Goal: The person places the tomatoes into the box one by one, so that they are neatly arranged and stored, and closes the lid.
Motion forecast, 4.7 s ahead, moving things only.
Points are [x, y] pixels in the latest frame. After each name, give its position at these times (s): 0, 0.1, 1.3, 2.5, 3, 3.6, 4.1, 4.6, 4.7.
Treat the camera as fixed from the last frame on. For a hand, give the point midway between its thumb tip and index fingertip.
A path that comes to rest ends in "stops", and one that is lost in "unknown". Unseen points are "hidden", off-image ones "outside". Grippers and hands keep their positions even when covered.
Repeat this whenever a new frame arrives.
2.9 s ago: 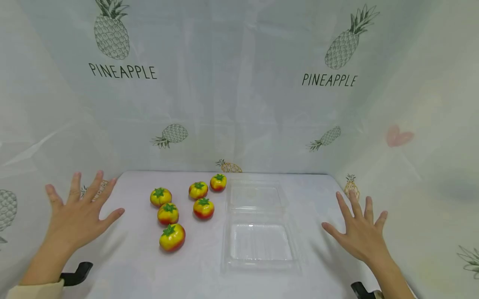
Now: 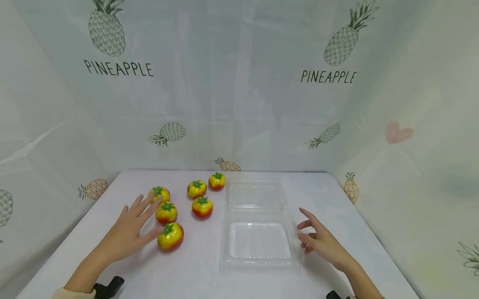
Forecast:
red and yellow tomato: [171, 237] [171, 237] [171, 235] [179, 237] [186, 236] [191, 233] [212, 214] [243, 201] [246, 202]
left hand: [160, 215] [162, 217] [172, 236] [178, 238] [187, 237] [191, 234] [213, 214] [246, 203] [250, 204]
right hand: [301, 225] [300, 225] [293, 220] stops

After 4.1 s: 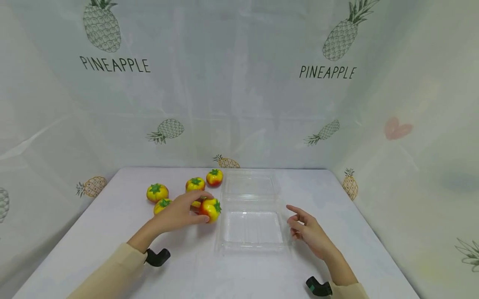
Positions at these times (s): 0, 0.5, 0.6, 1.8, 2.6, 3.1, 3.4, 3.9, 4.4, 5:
red and yellow tomato: [210, 211] [241, 199] [244, 199] [274, 212] stops
left hand: [211, 211] [244, 201] [248, 201] [280, 214] [280, 217] [281, 215] [282, 215] [280, 215] [278, 215] [266, 207]

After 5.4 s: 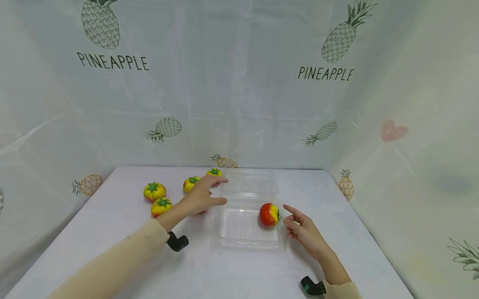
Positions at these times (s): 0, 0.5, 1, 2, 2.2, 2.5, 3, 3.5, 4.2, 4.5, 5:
red and yellow tomato: [198, 203] [198, 203] [198, 203] [198, 202] [198, 201] [199, 200] [203, 197] [214, 194] [233, 194] [240, 198] [248, 205]
left hand: [227, 192] [201, 195] [199, 203] [198, 202] [198, 202] [199, 200] [203, 198] [216, 195] [238, 196] [246, 201] [253, 209]

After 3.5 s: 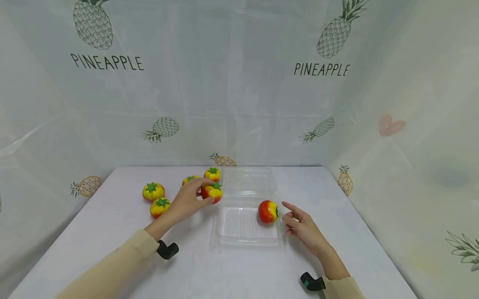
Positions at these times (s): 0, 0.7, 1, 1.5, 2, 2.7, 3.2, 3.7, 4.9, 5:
red and yellow tomato: [212, 193] [231, 192] [238, 197] [246, 204] [248, 209] stops
left hand: [214, 193] [236, 194] [244, 199] [251, 207] [255, 211] stops

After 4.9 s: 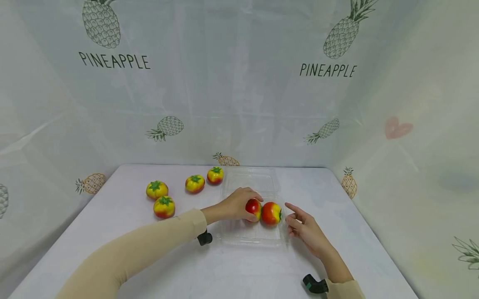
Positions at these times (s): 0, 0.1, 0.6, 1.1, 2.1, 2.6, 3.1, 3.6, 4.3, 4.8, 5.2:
left hand: [261, 213] [261, 213] [255, 209] [235, 196] [181, 184] [166, 190] [159, 202] [160, 207] [163, 209] [167, 206] [171, 205]

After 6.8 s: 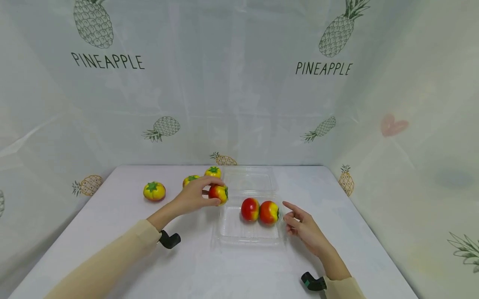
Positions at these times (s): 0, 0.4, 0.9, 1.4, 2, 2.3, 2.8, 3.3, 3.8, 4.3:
red and yellow tomato: [219, 194] [227, 199] [230, 205] [230, 209] stops
left hand: [222, 196] [233, 202] [237, 208] [236, 212] [237, 213] [236, 211] [231, 203] [220, 186] [215, 175] [213, 175]

